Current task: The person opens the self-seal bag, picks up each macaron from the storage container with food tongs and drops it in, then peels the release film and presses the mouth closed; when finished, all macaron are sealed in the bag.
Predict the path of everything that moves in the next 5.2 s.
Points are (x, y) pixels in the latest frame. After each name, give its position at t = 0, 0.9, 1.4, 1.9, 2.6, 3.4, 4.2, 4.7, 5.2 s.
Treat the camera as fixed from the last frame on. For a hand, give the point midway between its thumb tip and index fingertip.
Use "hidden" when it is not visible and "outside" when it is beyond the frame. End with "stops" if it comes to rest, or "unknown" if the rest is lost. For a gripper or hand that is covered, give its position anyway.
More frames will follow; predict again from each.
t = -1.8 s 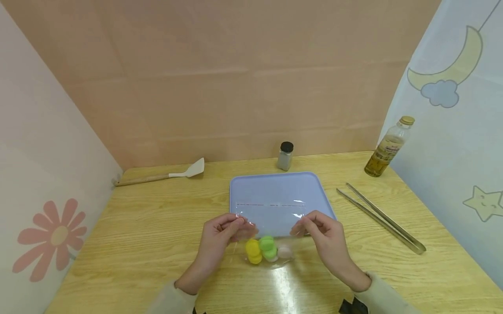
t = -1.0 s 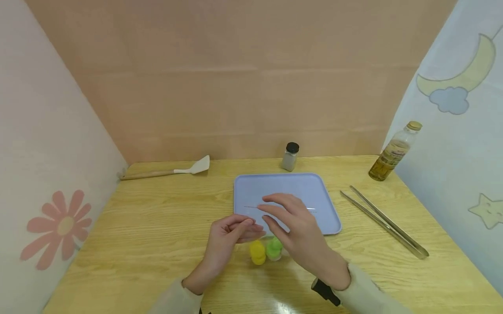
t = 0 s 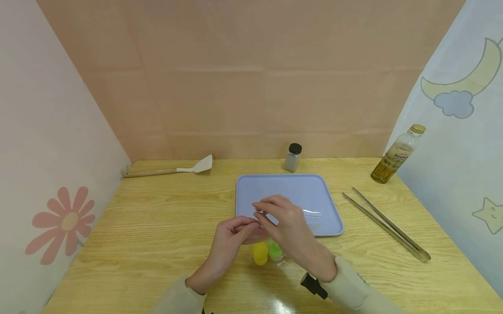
left hand: (263, 227) (264, 229) (266, 230) (266, 229) (267, 230) (269, 232) stops
right hand: (258, 213) (256, 216) (257, 217) (257, 217) (260, 217) (261, 215) (267, 217) (261, 222) (260, 222)

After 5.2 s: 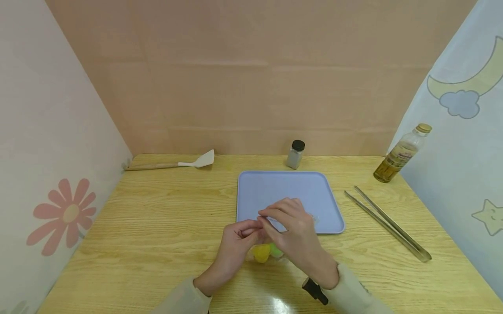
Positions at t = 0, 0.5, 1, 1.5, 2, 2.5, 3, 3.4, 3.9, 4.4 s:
clear self-seal bag of macarons: (270, 249) (269, 249) (269, 248) (272, 244) (276, 241) (278, 240) stops
thin release film strip: hidden hidden hidden (280, 212) (288, 207) (299, 200) (311, 192) (321, 186) (330, 181) (348, 174)
right hand: (262, 219) (263, 217) (264, 213) (272, 204) (289, 191) (308, 175) (324, 160) (337, 151) (356, 142) (354, 146)

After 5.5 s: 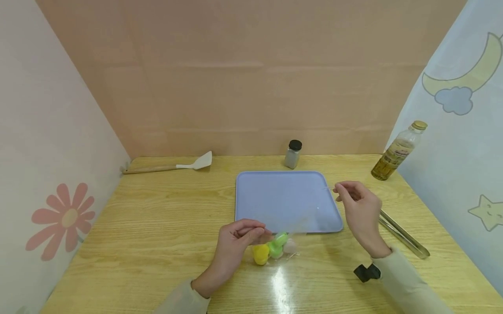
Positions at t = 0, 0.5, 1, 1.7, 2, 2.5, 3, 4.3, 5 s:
thin release film strip: (328, 189) (340, 201) (349, 212) (344, 225) (337, 235) hidden hidden hidden hidden
right hand: (343, 186) (355, 197) (363, 209) (365, 195) (337, 204) (309, 218) (311, 218) (307, 211) (310, 218)

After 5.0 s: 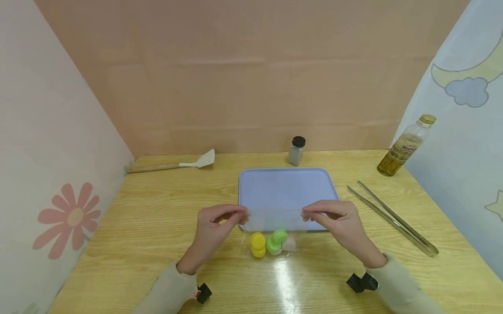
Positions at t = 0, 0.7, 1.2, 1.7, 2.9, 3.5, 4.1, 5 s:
left hand: (248, 216) (249, 220) (249, 221) (248, 220) (251, 220) (250, 218) (250, 213) (265, 216)
right hand: (313, 216) (317, 220) (316, 220) (316, 220) (315, 222) (315, 221) (311, 214) (282, 222)

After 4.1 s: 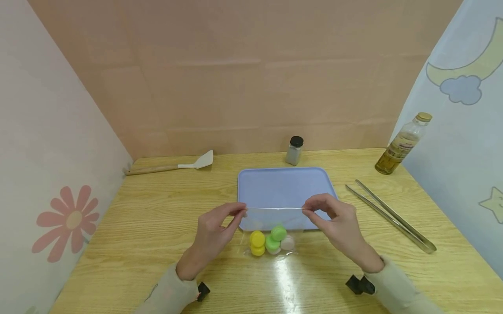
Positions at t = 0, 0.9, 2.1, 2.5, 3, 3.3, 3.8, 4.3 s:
clear self-seal bag of macarons: (272, 233) (272, 236) (272, 235) (273, 236) (266, 236) (245, 237) (207, 230) (208, 215)
left hand: (249, 213) (263, 216) (258, 223) (250, 223) (238, 230) (214, 231) (178, 214) (188, 187)
right hand: (309, 212) (280, 221) (300, 222) (308, 223) (303, 226) (280, 226) (235, 212) (234, 188)

